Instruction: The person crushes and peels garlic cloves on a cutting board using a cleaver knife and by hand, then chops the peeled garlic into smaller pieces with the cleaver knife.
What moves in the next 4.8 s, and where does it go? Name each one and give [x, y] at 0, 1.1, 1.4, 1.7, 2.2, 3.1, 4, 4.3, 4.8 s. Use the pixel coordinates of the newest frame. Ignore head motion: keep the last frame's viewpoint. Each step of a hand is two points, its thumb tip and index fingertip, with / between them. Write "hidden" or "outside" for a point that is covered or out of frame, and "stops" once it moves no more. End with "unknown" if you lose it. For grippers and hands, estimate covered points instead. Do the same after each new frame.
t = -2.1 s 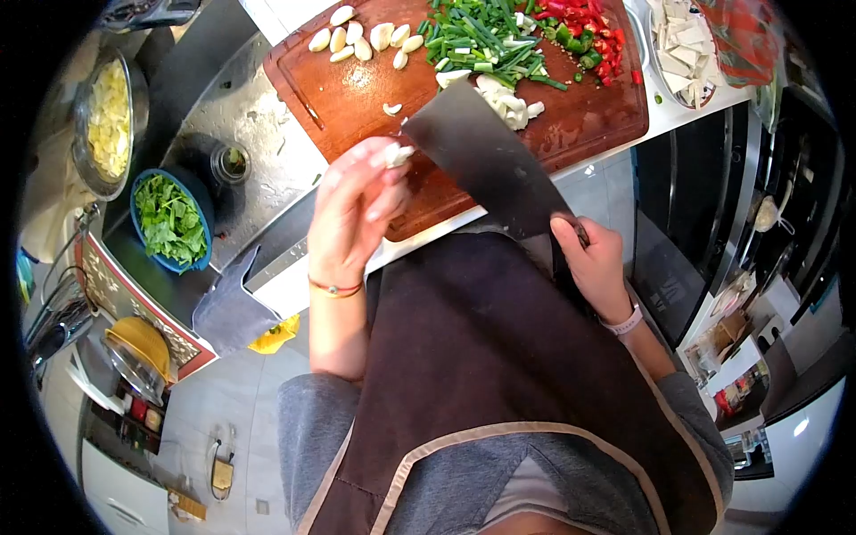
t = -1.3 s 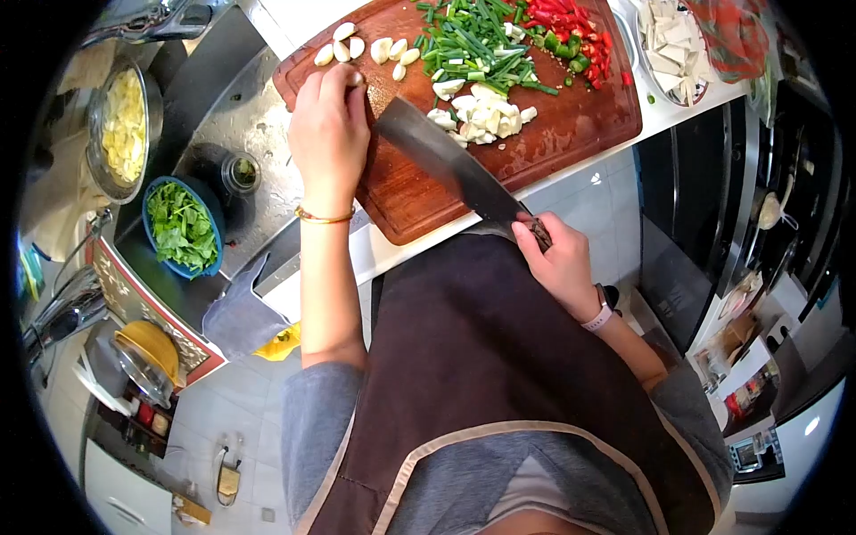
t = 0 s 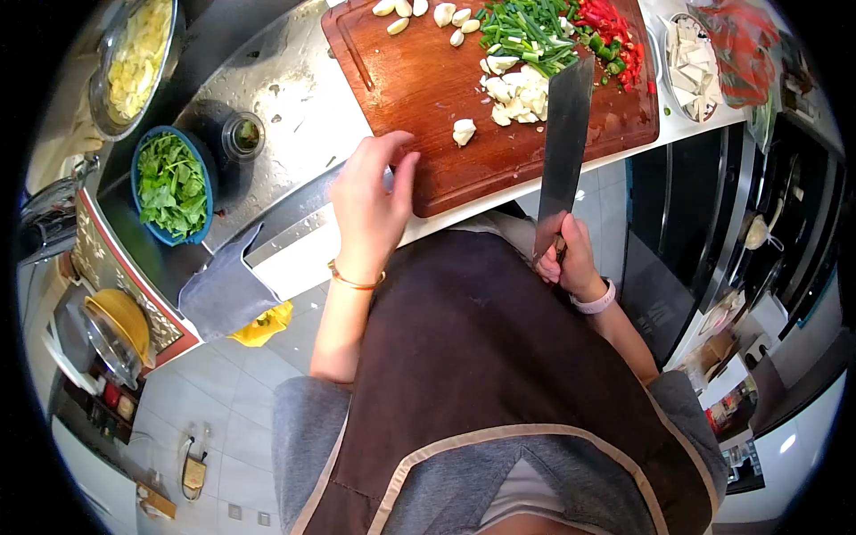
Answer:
cleaver with wooden handle: [566, 147] [569, 141] [573, 134] [511, 126] [494, 121] [562, 145] [584, 146] [599, 120] [609, 119]
garlic clove: [463, 131] [481, 142] [448, 116] [449, 113] [452, 111] [474, 92] [474, 92] [474, 92] hidden
left hand: [412, 157]/[407, 141] [470, 164]/[466, 132] [428, 136]/[441, 131] [439, 136]/[439, 121] [446, 127]/[442, 112] [452, 127]/[446, 113] [257, 163]/[252, 162] [377, 125]/[364, 88] [475, 42]/[478, 21]
right hand: [571, 209]/[556, 256] [584, 202]/[571, 240] [588, 198]/[577, 235] [568, 200]/[568, 212] [561, 199]/[568, 205] [561, 215]/[578, 261] [590, 199]/[595, 252] [620, 186]/[602, 224] [628, 185]/[611, 220]

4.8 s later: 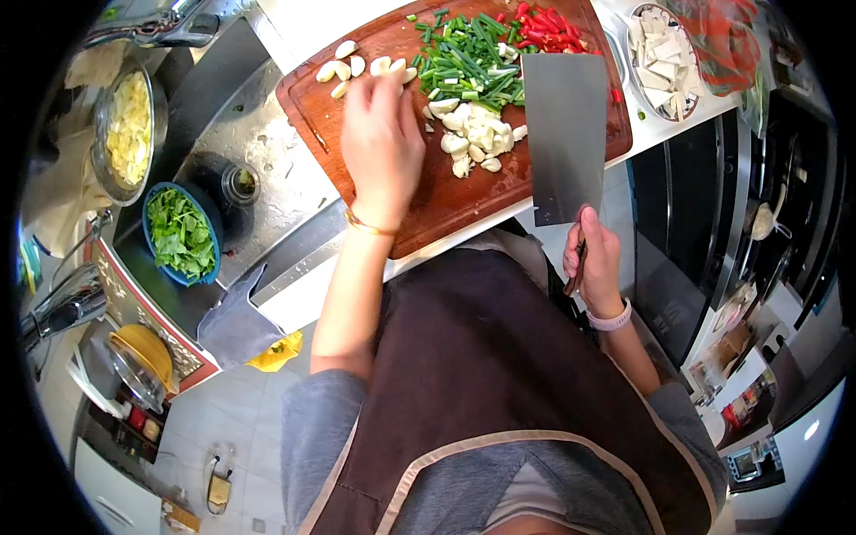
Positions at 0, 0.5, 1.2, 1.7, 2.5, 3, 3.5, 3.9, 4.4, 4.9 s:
cleaver with wooden handle: [566, 142] [493, 181] [499, 206] [498, 188] [546, 174] [575, 157] [577, 151] [574, 149] [576, 132] [556, 140]
garlic clove: [397, 67] [384, 166] [362, 211] [362, 211] hidden hidden [458, 191] [402, 245] hidden hidden
large garlic clove: [380, 66] [380, 66] [380, 66] [380, 66] [380, 66] [380, 66] [380, 66] [380, 66] [380, 66] [380, 118]
left hand: [407, 96]/[405, 75] [390, 180]/[390, 176] [359, 221]/[347, 206] [369, 217]/[356, 198] [498, 146]/[504, 130] [484, 138]/[476, 127] [430, 167]/[436, 159] [387, 207]/[413, 184] [452, 139]/[453, 122] [387, 122]/[373, 115]
right hand: [591, 209]/[576, 245] [540, 237]/[540, 271] [509, 257]/[500, 289] [510, 236]/[526, 285] [542, 258]/[566, 286] [561, 244]/[583, 274] [561, 244]/[585, 271] [559, 238]/[577, 274] [562, 229]/[572, 245] [554, 237]/[561, 256]

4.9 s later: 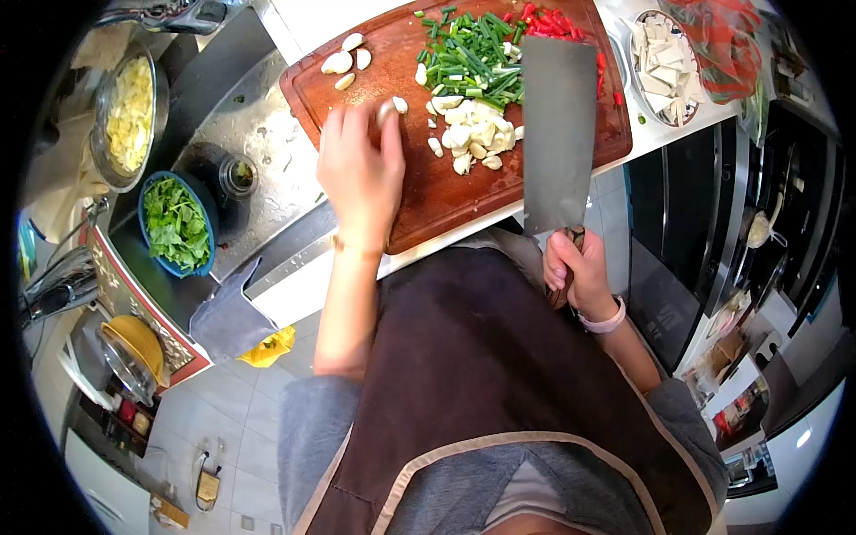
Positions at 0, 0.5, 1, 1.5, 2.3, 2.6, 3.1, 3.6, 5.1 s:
cleaver with wooden handle: [558, 139] [420, 206] [507, 191] [545, 174] [251, 220] [142, 297] [148, 161] [396, 67] [432, 214]
large garlic clove: [384, 111] [395, 149] [406, 185] [398, 214] [329, 362] [294, 384] [235, 417] [450, 189] hidden
garlic clove: [400, 104] [400, 104] [400, 104] [400, 104] [400, 104] [400, 104] [400, 104] [384, 185] hidden
left hand: [391, 114]/[378, 107] [304, 218]/[288, 199] [408, 201]/[394, 177] [387, 234]/[396, 187] [347, 392]/[303, 370] [308, 418]/[274, 383] [230, 452]/[202, 411] [384, 208]/[374, 198] [318, 228]/[315, 222]
right hand: [554, 235]/[560, 255] [472, 242]/[485, 270] [526, 239]/[542, 291] [558, 219]/[563, 277] [346, 385]/[363, 368] [286, 413]/[287, 401] [243, 259]/[253, 239] [457, 202]/[465, 197] [486, 238]/[503, 265]

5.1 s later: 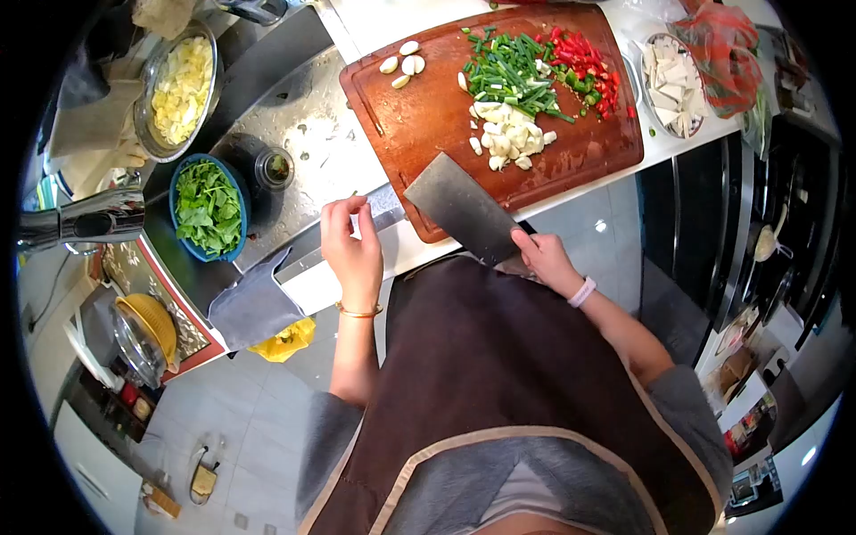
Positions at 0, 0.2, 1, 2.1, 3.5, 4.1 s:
cleaver with wooden handle: [465, 210] [504, 183] [590, 128] [331, 124] [291, 176] [267, 170]
garlic clove: hidden [451, 172] [518, 200] [347, 281] [341, 319] [330, 310]
left hand: [366, 209]/[363, 203] [390, 200]/[387, 191] [507, 204]/[509, 186] [358, 297]/[331, 304] [336, 325]/[328, 322] [336, 313]/[315, 331]
right hand: [515, 233]/[528, 261] [535, 229]/[551, 273] [587, 226]/[590, 247] [364, 294]/[391, 263] [351, 340]/[364, 309] [332, 325]/[347, 294]

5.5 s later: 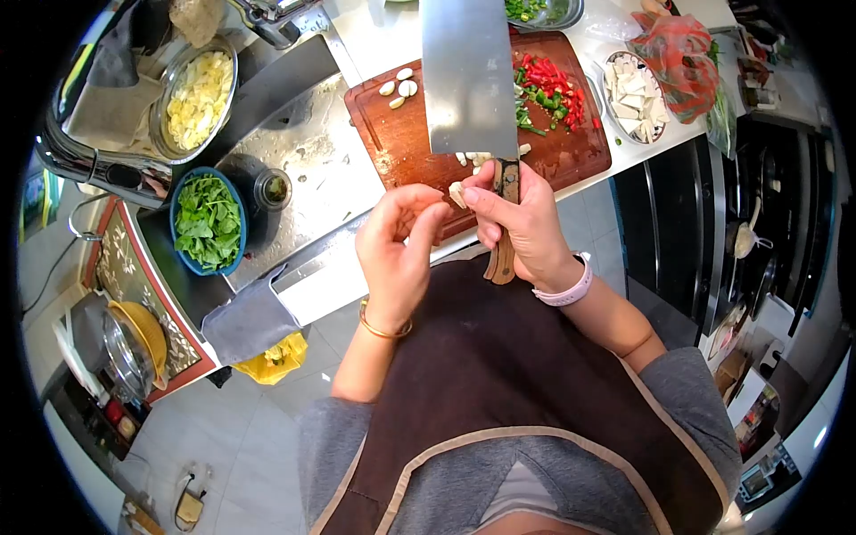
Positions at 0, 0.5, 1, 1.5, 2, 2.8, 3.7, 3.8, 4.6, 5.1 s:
cleaver with wooden handle: [471, 83] [459, 88] [426, 98] [414, 98] [400, 110] [499, 69] [494, 164] [475, 187] [530, 178] [574, 159]
garlic clove: [457, 194] [447, 199] [420, 212] [414, 211] [426, 224] hidden hidden hidden hidden hidden
garlic clove: [396, 102] [396, 102] [396, 102] [396, 102] [396, 102] [396, 102] [440, 165] stops
left hand: [446, 208]/[439, 198] [441, 216]/[441, 210] [401, 213]/[396, 209] [393, 220]/[392, 206] [409, 228]/[410, 222] [314, 209]/[312, 214] [435, 173]/[425, 171] [428, 190]/[422, 184] [439, 182]/[440, 165] [481, 141]/[485, 139]
right hand: [469, 189]/[480, 182] [458, 199]/[469, 189] [439, 211]/[453, 191] [426, 213]/[443, 192] [428, 226]/[441, 200] [517, 142]/[529, 137] [549, 206]/[543, 237] [532, 222]/[533, 254] [536, 240]/[556, 263] [578, 204]/[586, 246]

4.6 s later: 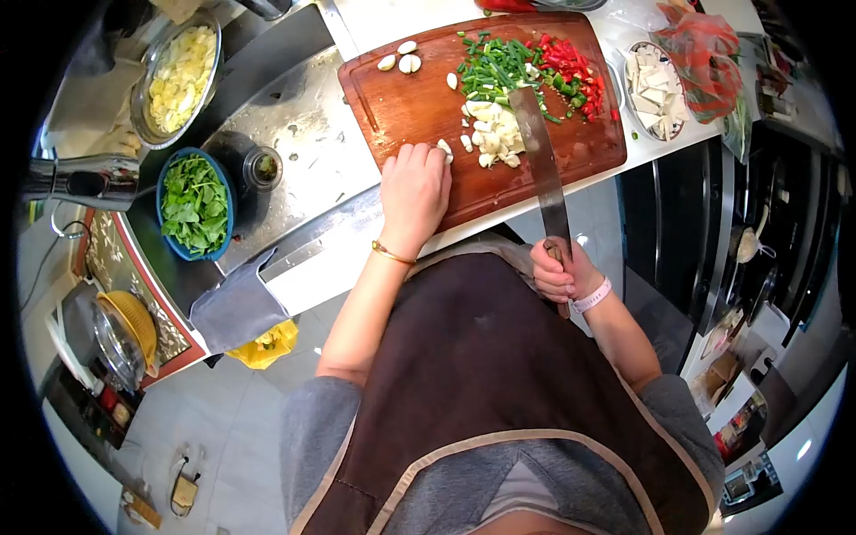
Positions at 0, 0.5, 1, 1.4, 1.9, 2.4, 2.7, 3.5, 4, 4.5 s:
cleaver with wooden handle: [543, 171] [591, 153] [587, 145] [520, 165] [457, 212] [527, 189] [538, 182] [555, 171] [558, 153] [582, 138]
garlic clove: [452, 80] [452, 80] [445, 90] [425, 163] [454, 170] [479, 178] [486, 177] [477, 163] hidden hidden
left hand: [442, 169]/[443, 150] [494, 129]/[498, 127] [446, 89]/[442, 77] [427, 171]/[425, 159] [364, 197]/[355, 182] [432, 199]/[427, 183] [482, 184]/[481, 171] [460, 156]/[459, 150] [362, 150]/[358, 163] [387, 103]/[369, 83]
right hand: [545, 239]/[565, 266] [593, 203]/[597, 250] [594, 194]/[601, 243] [564, 201]/[558, 245] [509, 237]/[509, 265] [543, 235]/[550, 286] [550, 227]/[560, 279] [572, 215]/[576, 265] [578, 209]/[580, 257] [594, 197]/[590, 243]

